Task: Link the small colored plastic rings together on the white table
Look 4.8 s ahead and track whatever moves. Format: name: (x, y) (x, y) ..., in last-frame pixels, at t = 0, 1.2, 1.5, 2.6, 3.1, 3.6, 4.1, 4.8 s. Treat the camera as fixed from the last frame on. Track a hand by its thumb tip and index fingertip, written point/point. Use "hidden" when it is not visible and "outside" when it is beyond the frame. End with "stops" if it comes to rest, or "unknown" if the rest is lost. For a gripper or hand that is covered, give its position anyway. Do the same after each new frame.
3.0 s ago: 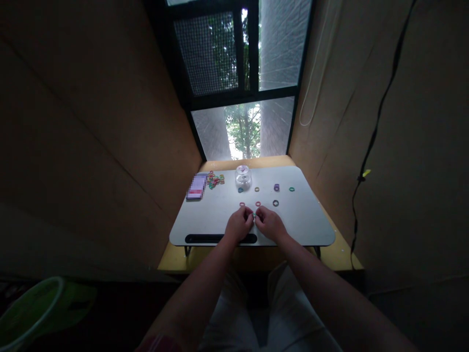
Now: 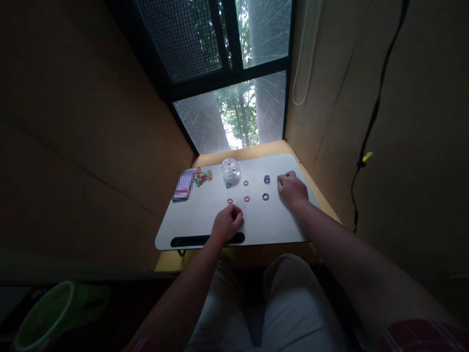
red-orange plastic ring: hidden hidden (211, 177) (243, 217) (244, 217) (243, 220) (245, 226) (246, 228)
left hand: (241, 214)/(240, 215) (213, 186)/(211, 180) (214, 182)/(214, 177) (243, 215)/(242, 213) (240, 216)/(242, 216) (240, 223)/(241, 221) (243, 232)/(243, 229) (244, 231)/(244, 230)
right hand: (279, 182)/(278, 179) (284, 179)/(285, 175) (283, 179)/(285, 175) (244, 221)/(241, 218) (245, 220)/(247, 223) (245, 221)/(246, 223) (248, 227)/(248, 230) (249, 230)/(248, 231)

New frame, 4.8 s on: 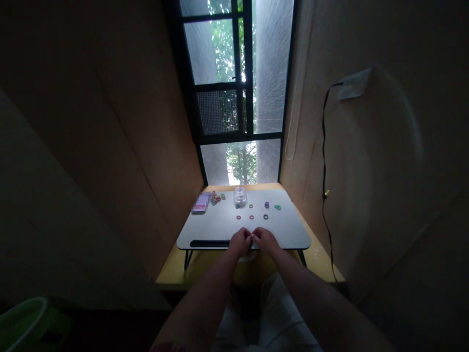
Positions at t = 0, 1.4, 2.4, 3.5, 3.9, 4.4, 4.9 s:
red-orange plastic ring: (251, 235) (249, 225) stops
left hand: (250, 237)/(250, 237) (247, 225)/(246, 226) (249, 230)/(248, 231) stops
right hand: (254, 236)/(253, 237) (251, 224)/(251, 227) (253, 229)/(253, 231) stops

